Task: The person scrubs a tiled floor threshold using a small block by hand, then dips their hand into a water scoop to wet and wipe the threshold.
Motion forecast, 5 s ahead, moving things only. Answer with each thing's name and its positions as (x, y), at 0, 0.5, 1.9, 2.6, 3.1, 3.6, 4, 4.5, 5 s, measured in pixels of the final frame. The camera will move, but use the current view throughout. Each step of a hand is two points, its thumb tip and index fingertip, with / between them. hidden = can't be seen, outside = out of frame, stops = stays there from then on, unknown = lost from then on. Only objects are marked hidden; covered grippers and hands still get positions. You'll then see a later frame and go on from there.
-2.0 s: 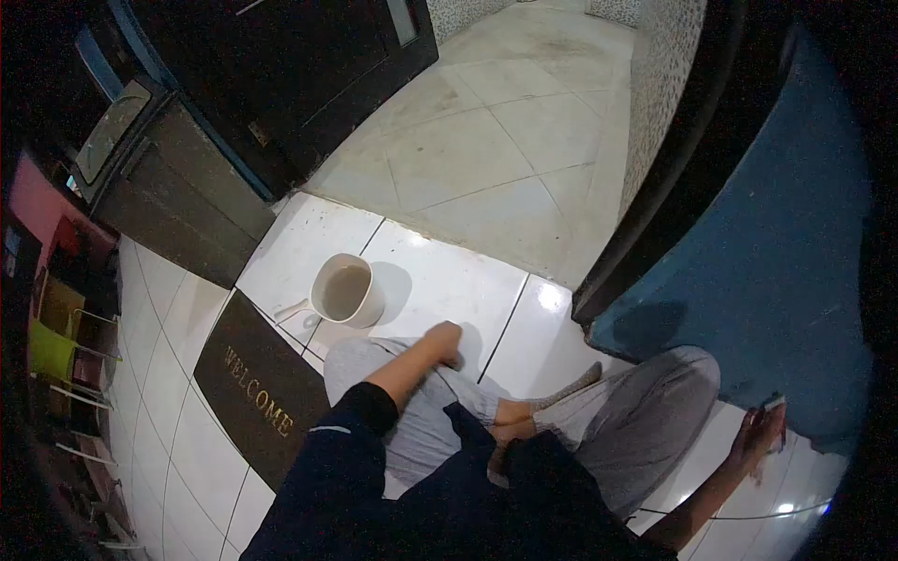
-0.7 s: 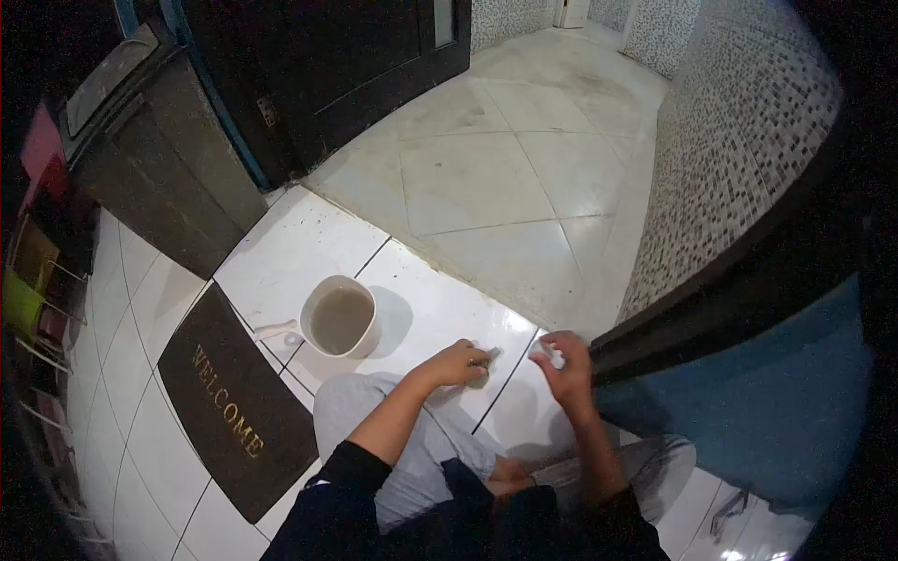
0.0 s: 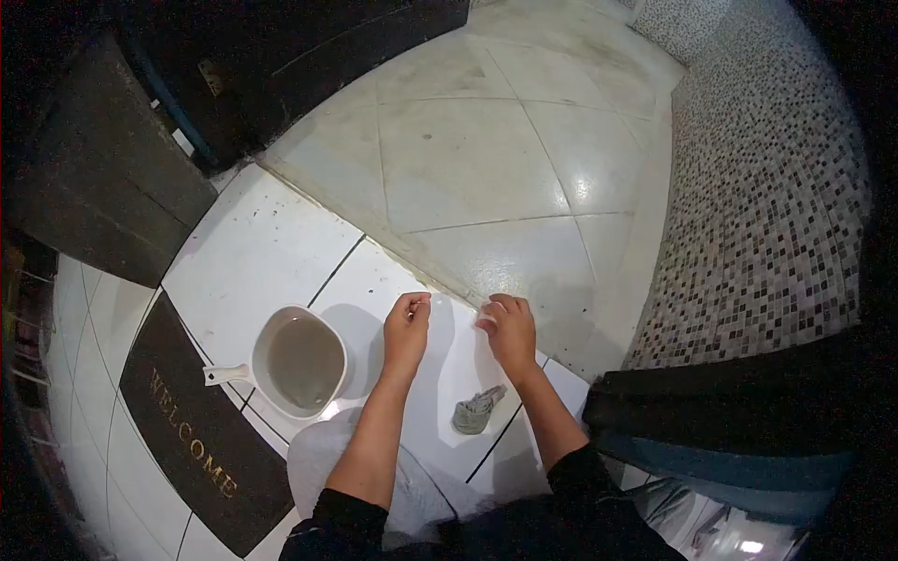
small pale scrubbing block: (485, 316) (484, 320) (504, 332) (473, 312) (488, 321) (499, 327) (479, 319) (496, 321) (497, 319)
right hand: (482, 325)/(489, 313) (479, 321)/(487, 310) (497, 338)/(506, 325) (470, 317)/(478, 306) (485, 326)/(491, 316) (496, 331)/(502, 320) (476, 324)/(481, 314) (492, 327)/(500, 316) (496, 323)/(499, 310)

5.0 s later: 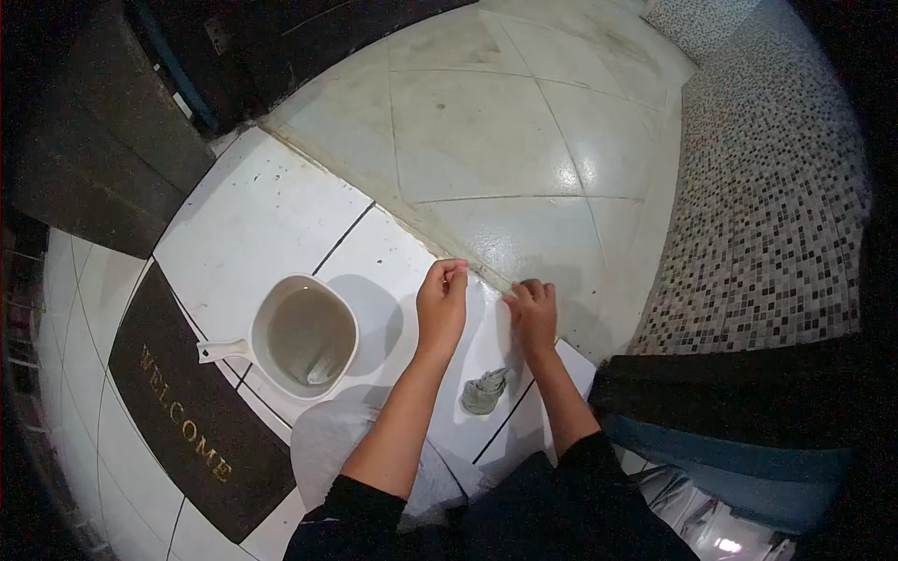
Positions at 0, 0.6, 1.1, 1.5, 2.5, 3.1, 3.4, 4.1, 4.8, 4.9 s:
small pale scrubbing block: (511, 296) (493, 287) (509, 297) (503, 294) (510, 311) (490, 296) (497, 298) (512, 304) (492, 288) (509, 297)
right hand: (509, 299)/(514, 287) (493, 294)/(499, 280) (506, 303)/(512, 291) (504, 302)/(509, 289) (507, 317)/(513, 305) (489, 302)/(495, 287) (496, 305)/(503, 292) (506, 311)/(511, 296) (494, 296)/(500, 281) (502, 302)/(509, 287)

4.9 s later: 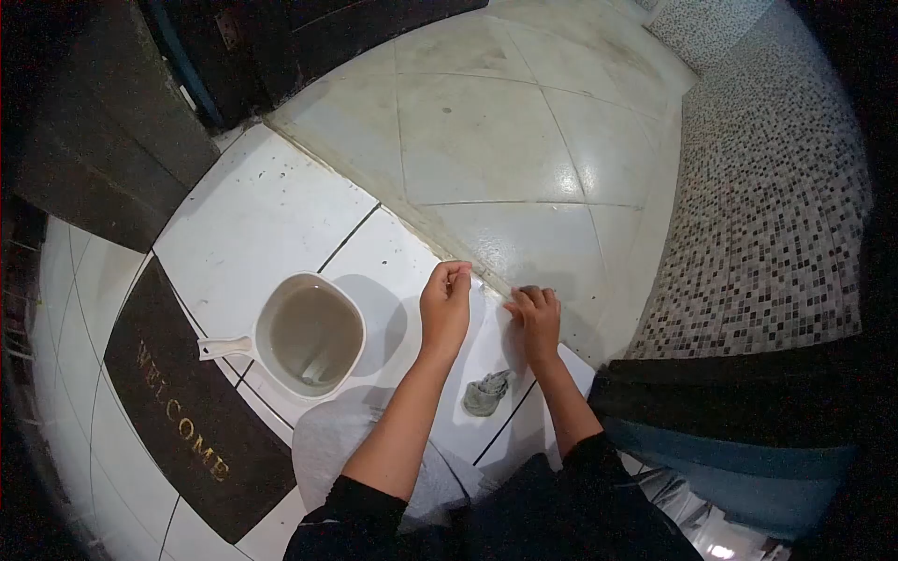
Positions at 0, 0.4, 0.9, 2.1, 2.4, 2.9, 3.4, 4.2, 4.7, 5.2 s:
small pale scrubbing block: (512, 300) (508, 297) (518, 310) (489, 301) (488, 302) (519, 342) (507, 308) (518, 310) (506, 295) (505, 289)
right hand: (505, 305)/(512, 291) (504, 302)/(510, 288) (512, 316)/(516, 302) (484, 312)/(488, 301) (484, 311)/(488, 300) (514, 353)/(521, 334) (503, 317)/(510, 307) (512, 315)/(518, 309) (507, 303)/(511, 299) (506, 299)/(507, 293)

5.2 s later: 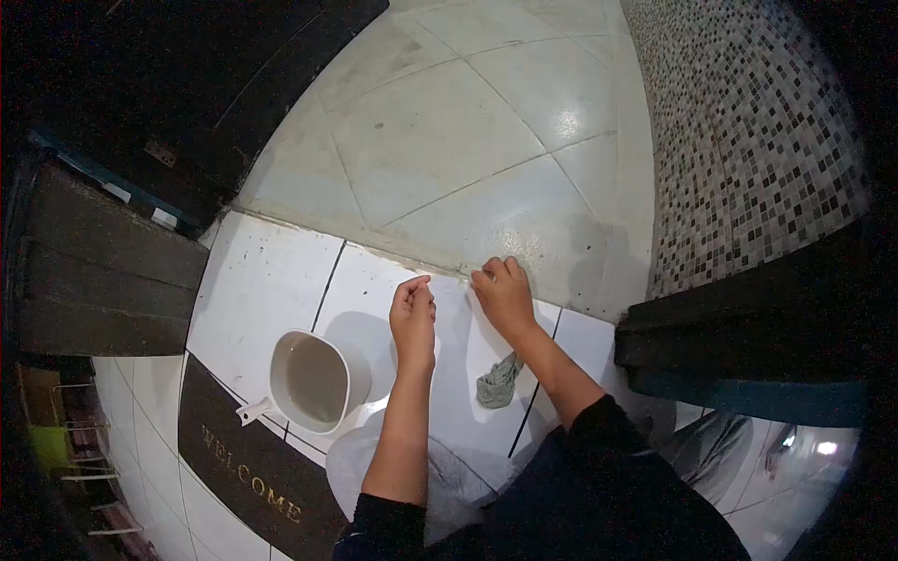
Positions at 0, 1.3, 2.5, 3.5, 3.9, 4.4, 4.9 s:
small pale scrubbing block: (477, 278) (493, 281) (475, 282) (503, 289) (500, 286) (500, 286) (485, 280)
right hand: (482, 287)/(480, 282) (493, 292)/(492, 282) (483, 292)/(480, 287) (503, 295)/(502, 288) (499, 294)/(497, 285) (496, 294)/(495, 285) (491, 287)/(490, 276)

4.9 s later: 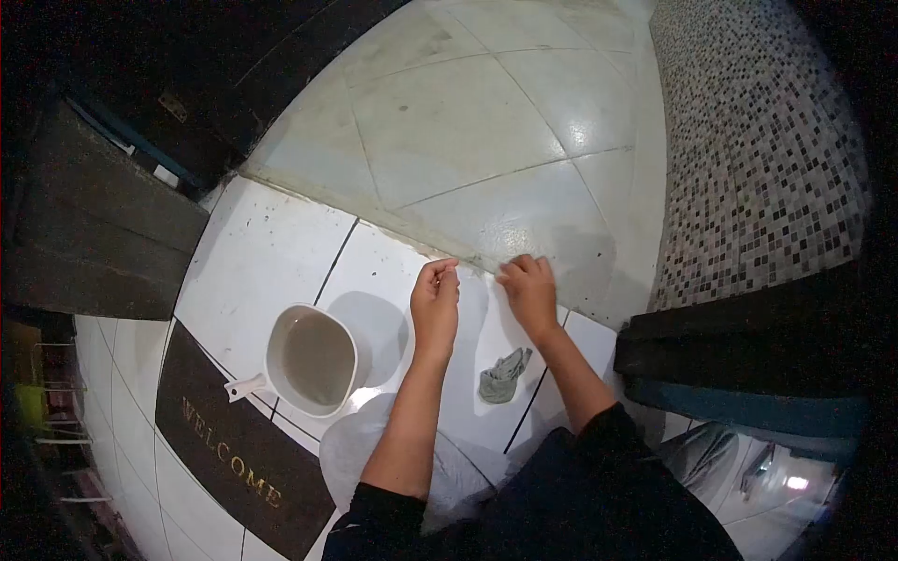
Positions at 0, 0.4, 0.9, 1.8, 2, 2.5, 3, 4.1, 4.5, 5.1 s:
small pale scrubbing block: (500, 273) (507, 289) (490, 279) (553, 335) (545, 329) (535, 335) stops
left hand: (451, 269)/(456, 262) (453, 269)/(459, 263) (450, 269)/(455, 263) (448, 271)/(453, 266) (464, 283)/(470, 281) (478, 299)/(479, 299) stops
right hand: (505, 281)/(505, 271) (508, 298)/(508, 289) (494, 290)/(495, 278) (565, 327)/(556, 316) (557, 322)/(543, 312) (546, 325)/(531, 317) stops

